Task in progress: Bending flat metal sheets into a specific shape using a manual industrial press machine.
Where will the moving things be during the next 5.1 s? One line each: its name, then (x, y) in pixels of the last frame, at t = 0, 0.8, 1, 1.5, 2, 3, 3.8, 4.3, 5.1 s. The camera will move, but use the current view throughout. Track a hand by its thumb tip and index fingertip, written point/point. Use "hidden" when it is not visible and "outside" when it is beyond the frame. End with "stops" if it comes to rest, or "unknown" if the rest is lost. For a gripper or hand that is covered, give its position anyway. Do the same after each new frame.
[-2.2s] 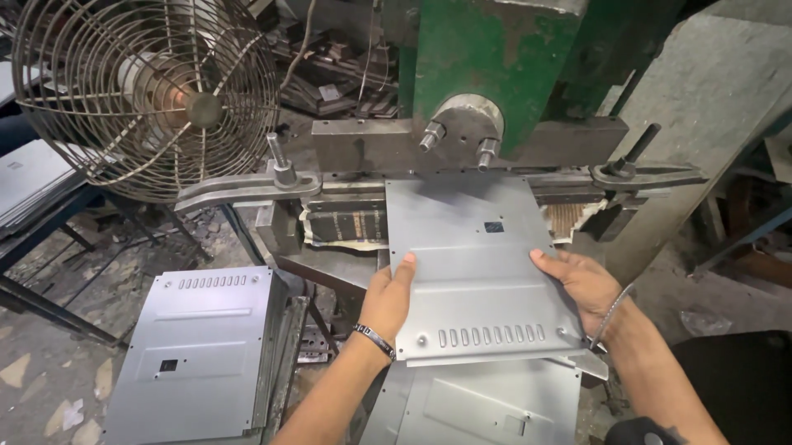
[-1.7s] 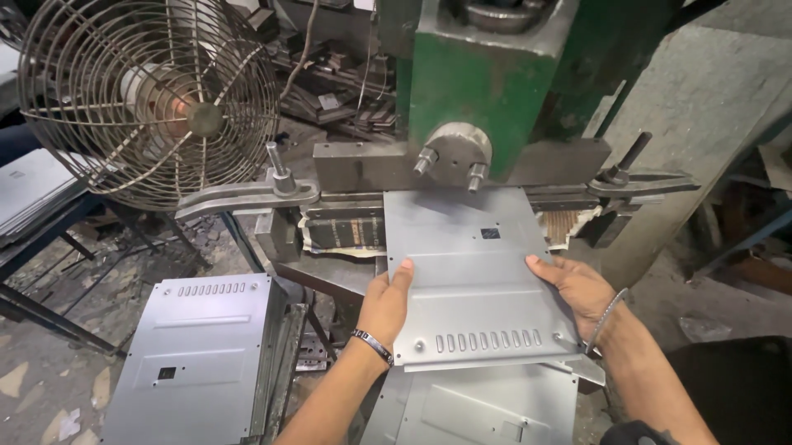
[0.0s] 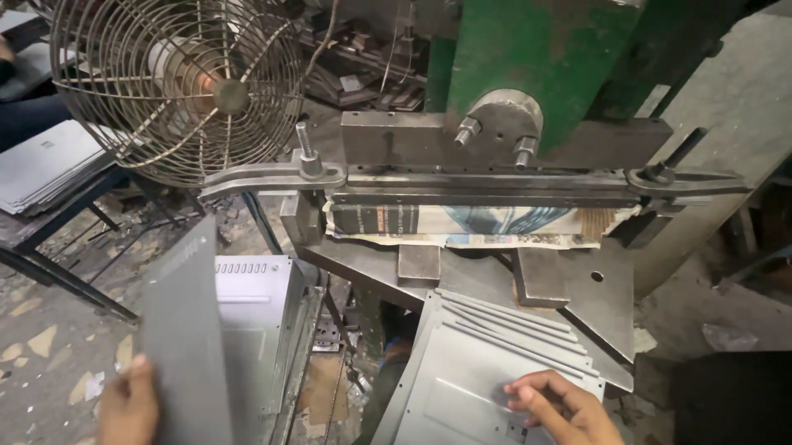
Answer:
vented grey metal sheet: hidden (227, 325) (429, 312) (521, 275) (521, 274) (510, 300) (514, 271) (516, 274) hidden
right hand: (526, 389)/(518, 388) (496, 369)/(479, 371) (523, 319)/(498, 322) (580, 275)/(570, 283) (577, 274)/(567, 280) (573, 290)/(556, 298) (569, 253)/(561, 262) (575, 258)/(564, 263) (571, 421)/(562, 420)

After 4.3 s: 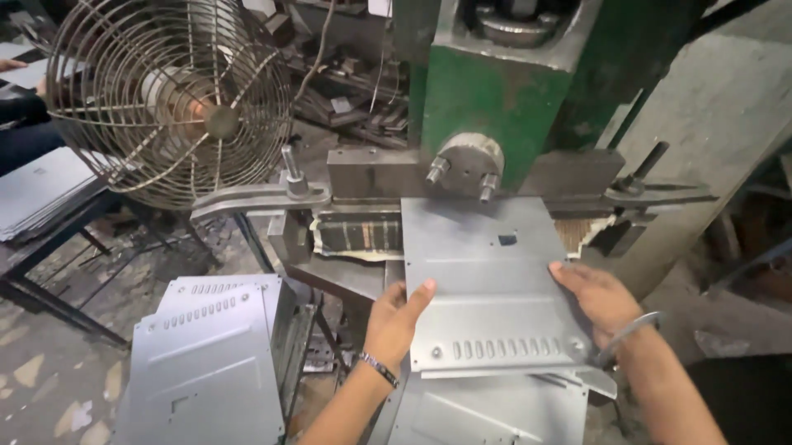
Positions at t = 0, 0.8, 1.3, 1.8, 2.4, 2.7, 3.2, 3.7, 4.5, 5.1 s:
vented grey metal sheet: (204, 377) hidden hidden (406, 334) (488, 291) (493, 285) (487, 284) (490, 286) (463, 337) (481, 281)
right hand: (554, 269)/(545, 275) (559, 431)/(550, 431) outside (524, 354)/(491, 357) (548, 271)/(540, 277) (550, 267)/(543, 274) (547, 262)/(540, 271) (551, 261)/(544, 268) (527, 322)/(519, 323) (539, 271)/(533, 277)

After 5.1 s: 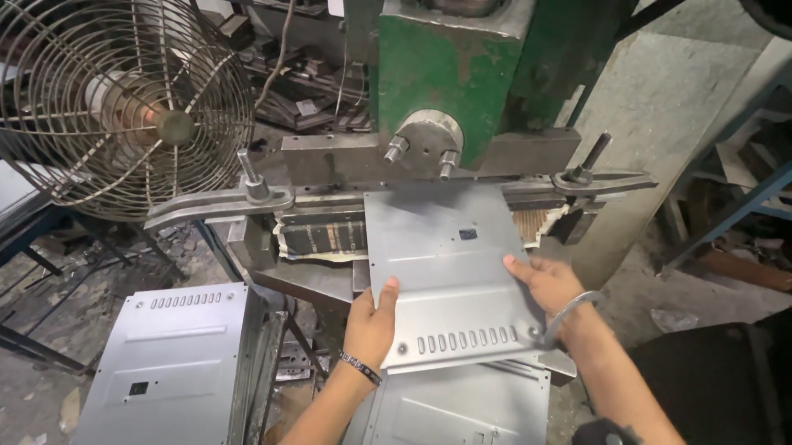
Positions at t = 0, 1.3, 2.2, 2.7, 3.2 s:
stack of bent metal sheets: (458, 410) (458, 410) (456, 399) (445, 405) (444, 402)
left hand: (392, 280)/(402, 287) (395, 282)/(395, 280) (388, 374)/(389, 399) (378, 387)/(375, 378) (386, 358)/(367, 357)
right hand: (508, 263)/(504, 270) (514, 259)/(509, 265) (511, 412)/(515, 413) (497, 388)/(509, 386) (504, 377)/(512, 384)

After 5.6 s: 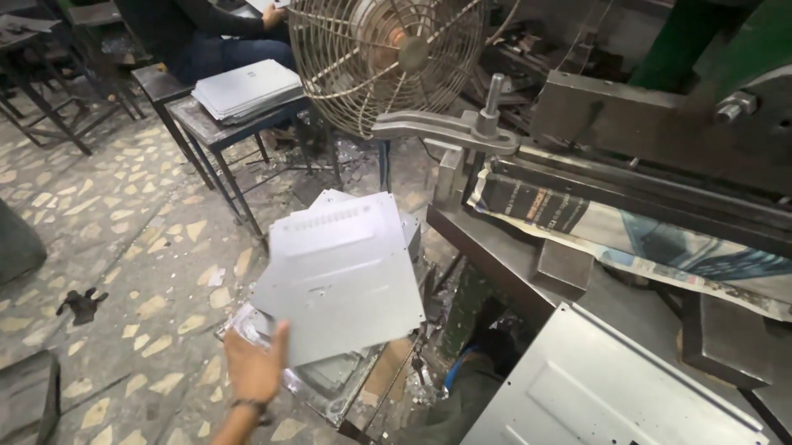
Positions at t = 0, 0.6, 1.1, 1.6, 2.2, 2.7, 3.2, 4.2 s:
vented grey metal sheet: (340, 278) (483, 316) (727, 318) (731, 323) outside (726, 356) (732, 316) (744, 324)
left hand: (284, 328)/(245, 325) (375, 300)/(389, 285) (634, 268)/(634, 287) (631, 268)/(635, 284) (621, 419)/(619, 377) (601, 268)/(554, 246) (607, 241)/(597, 262) (599, 254)/(592, 247)

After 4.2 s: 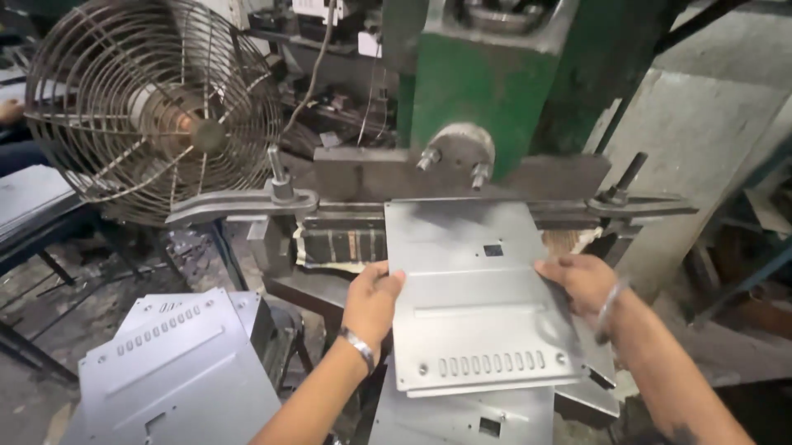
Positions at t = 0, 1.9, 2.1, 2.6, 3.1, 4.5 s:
vented grey metal sheet: (476, 294) (448, 423) stops
vented grey metal sheet: (176, 383) outside (201, 392) (463, 300) (471, 299) (469, 324)
left hand: (401, 270)/(399, 265) outside outside/(128, 406) (408, 268)/(413, 282) (411, 268)/(415, 285) (400, 274)/(407, 283)
right hand: (538, 268)/(534, 270) (584, 405)/(574, 404) (501, 390)/(487, 389) (534, 276)/(527, 288) stops

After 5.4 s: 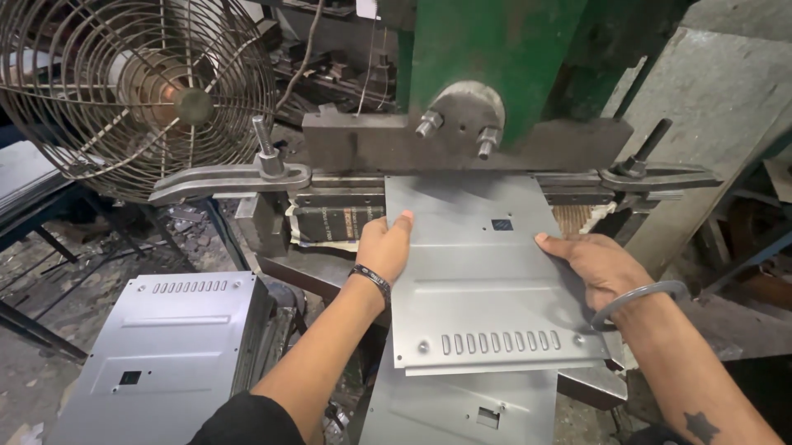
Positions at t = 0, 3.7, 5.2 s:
vented grey metal sheet: (485, 272) (467, 350) hidden
vented grey metal sheet: (167, 365) (288, 314) (467, 318)
left hand: (407, 212)/(408, 236) (190, 371)/(218, 356) (407, 377)/(407, 352)

